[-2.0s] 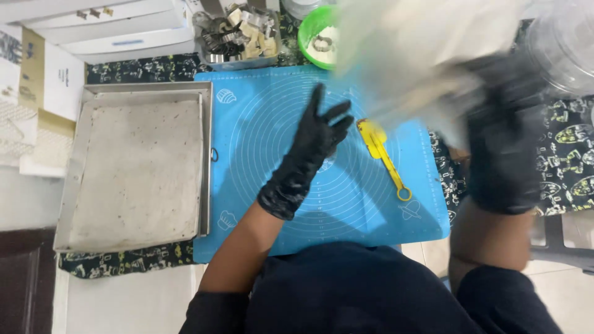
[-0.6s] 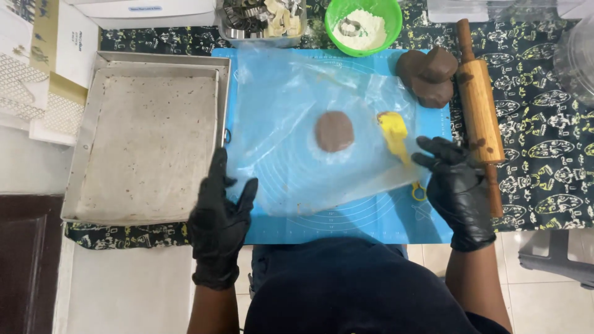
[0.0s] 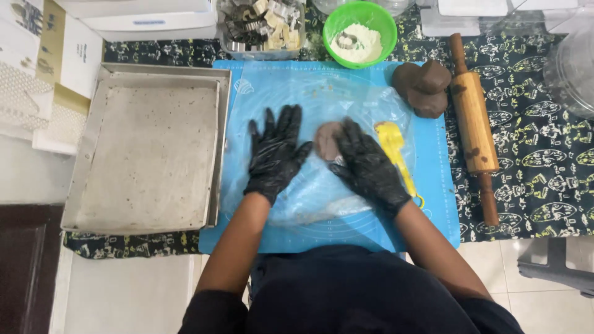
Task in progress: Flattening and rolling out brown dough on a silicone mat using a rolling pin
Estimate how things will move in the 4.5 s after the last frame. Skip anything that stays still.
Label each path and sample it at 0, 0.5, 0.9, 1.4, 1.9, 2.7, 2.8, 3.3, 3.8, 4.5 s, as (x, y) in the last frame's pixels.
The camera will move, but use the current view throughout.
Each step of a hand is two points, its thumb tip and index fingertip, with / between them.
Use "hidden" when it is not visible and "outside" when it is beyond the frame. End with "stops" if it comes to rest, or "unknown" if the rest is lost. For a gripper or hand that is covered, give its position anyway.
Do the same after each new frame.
wooden rolling pin: (474, 123) (474, 123) (474, 123) (513, 98) (371, 144) (344, 131) (342, 125) (340, 150) (339, 119) (338, 154)
flat piece of brown dough: (329, 141) (330, 144) (330, 146) (330, 149) (330, 149) (332, 150) (332, 144) (334, 128) (330, 142) (332, 131)
left hand: (310, 144)/(299, 109) (353, 140)/(351, 105) (362, 144)/(354, 99) (359, 226)/(366, 183) (331, 196)/(327, 188) (327, 111)/(316, 88) (325, 101)/(311, 71) (325, 162)/(315, 128) (324, 80)/(304, 49) (325, 157)/(314, 126)
right hand: (330, 168)/(333, 130) (354, 141)/(354, 115) (424, 129)/(446, 110) (475, 129)/(501, 121) (377, 162)/(382, 129) (345, 121)/(353, 111) (345, 106)/(352, 96) (344, 152)/(353, 121) (333, 96)/(341, 80) (347, 146)/(355, 133)

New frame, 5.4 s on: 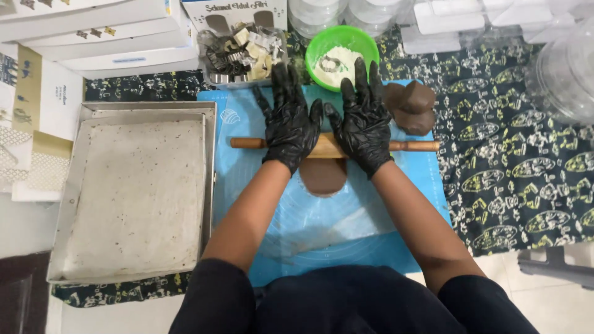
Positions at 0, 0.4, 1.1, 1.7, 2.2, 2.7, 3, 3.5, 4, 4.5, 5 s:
wooden rolling pin: (333, 146) (332, 168) (332, 174) (330, 150) (329, 190) (329, 175) (329, 153) (328, 170) (330, 192) (331, 202) (331, 167)
left hand: (320, 99)/(294, 67) (327, 149)/(306, 123) (324, 163)/(302, 137) (323, 107)/(299, 81) (314, 198)/(307, 172) (322, 166)/(302, 141) (321, 116)/(300, 90) (322, 158)/(308, 140) (318, 202)/(314, 180) (320, 222)/(316, 191) (329, 160)/(317, 129)
right hand: (330, 104)/(343, 87) (328, 155)/(338, 123) (337, 159)/(341, 147) (327, 124)/(336, 122) (326, 196)/(329, 173) (318, 174)/(329, 137) (323, 129)/(335, 96) (330, 159)/(336, 140) (334, 199)/(342, 171) (339, 209)/(342, 181) (347, 189)/(341, 149)

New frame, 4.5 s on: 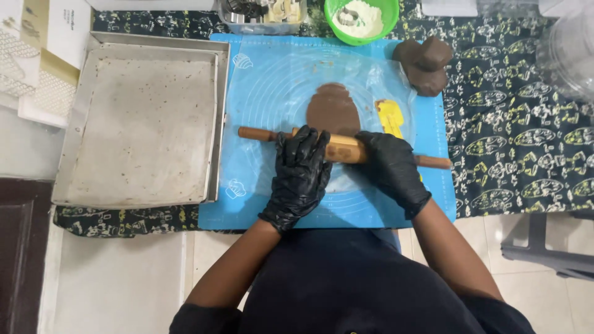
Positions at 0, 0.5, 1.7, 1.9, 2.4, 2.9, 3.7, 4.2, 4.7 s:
wooden rolling pin: (343, 148) (345, 118) (350, 94) (349, 110) (341, 143) (343, 130) (344, 131) (336, 154) (344, 113)
flat piece of brown dough: (332, 120) (343, 108) (343, 117) (344, 118) (340, 113) (348, 107) (347, 109) (340, 110) (342, 123)
left hand: (332, 165)/(331, 133) (345, 107)/(336, 73) (367, 49)/(341, 15) (349, 94)/(340, 63) (332, 155)/(331, 130) (353, 103)/(346, 69) (351, 103)/(341, 67) (324, 162)/(327, 130) (342, 112)/(336, 78)
right hand: (349, 160)/(355, 131) (356, 144)/(354, 103) (360, 87)/(367, 68) (356, 127)/(366, 95) (356, 149)/(360, 137) (353, 115)/(361, 110) (350, 117)/(357, 100) (336, 169)/(346, 136) (354, 120)/(365, 96)

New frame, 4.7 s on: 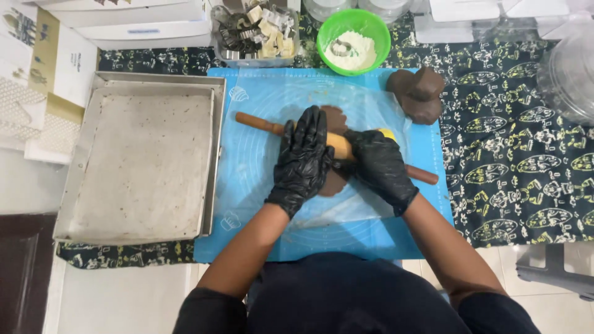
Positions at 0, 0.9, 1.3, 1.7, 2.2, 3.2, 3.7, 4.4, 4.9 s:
wooden rolling pin: (336, 147) (354, 107) (354, 114) (343, 138) (326, 167) (374, 141) (336, 166) (340, 131) (341, 134)
flat piece of brown dough: (332, 158) (335, 147) (336, 147) (337, 154) (329, 152) (329, 152) (323, 147) (326, 152) (328, 157)
left hand: (332, 147)/(326, 115) (374, 51)/(356, 20) (363, 66)/(342, 38) (340, 133)/(334, 101) (312, 212)/(310, 179) (315, 164)/(313, 133) (308, 181)/(307, 152) (333, 82)/(314, 58) (332, 92)/(314, 64)
right hand: (348, 151)/(358, 128) (384, 85)/(392, 103) (367, 111)/(376, 107) (357, 141)/(367, 128) (324, 190)/(334, 151) (366, 162)/(383, 137) (338, 172)/(342, 150) (333, 110)/(342, 99) (340, 107)/(350, 108)

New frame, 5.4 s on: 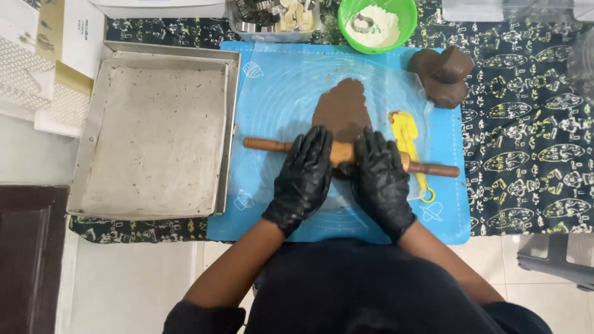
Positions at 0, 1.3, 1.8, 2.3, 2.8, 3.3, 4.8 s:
wooden rolling pin: (347, 156) (377, 94) (423, 95) (520, 152) (511, 143) (539, 131) (546, 128)
left hand: (330, 165)/(330, 135) (405, 47)/(403, 10) (352, 116)/(356, 85) (371, 114)/(365, 73) (366, 99)/(358, 63) (337, 97)/(330, 64) (294, 92)/(288, 60)
right hand: (358, 162)/(359, 133) (373, 104)/(379, 84) (405, 124)/(422, 92) (488, 166)/(508, 160) (488, 155)/(508, 146) (514, 137)/(543, 120) (330, 104)/(330, 85)

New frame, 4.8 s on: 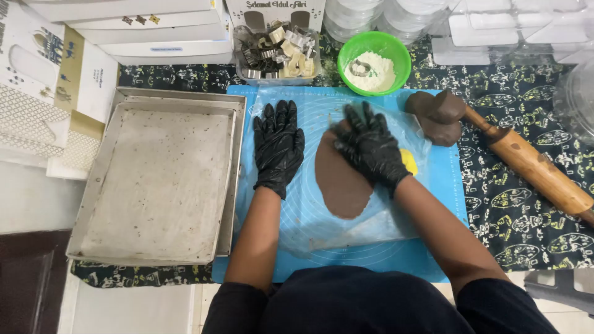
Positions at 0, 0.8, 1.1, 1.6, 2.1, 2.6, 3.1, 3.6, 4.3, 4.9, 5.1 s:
left hand: (299, 133)/(293, 104) (299, 133)/(294, 107) (300, 132)/(295, 107) (305, 129)/(298, 115) (301, 131)/(297, 112) (298, 128)/(291, 104) (301, 131)/(296, 106) (303, 134)/(296, 106) (303, 126)/(290, 94) (297, 121)/(285, 110) (296, 116)/(298, 114)
right hand: (334, 145)/(333, 126) (333, 157)/(332, 129) (328, 151)/(336, 115) (322, 199)/(313, 155) (326, 244)/(312, 193) (333, 211)/(316, 184) (331, 163)/(343, 123) (350, 214)/(359, 173) (341, 162)/(351, 129) (352, 160)/(356, 137) (354, 158)/(356, 139)

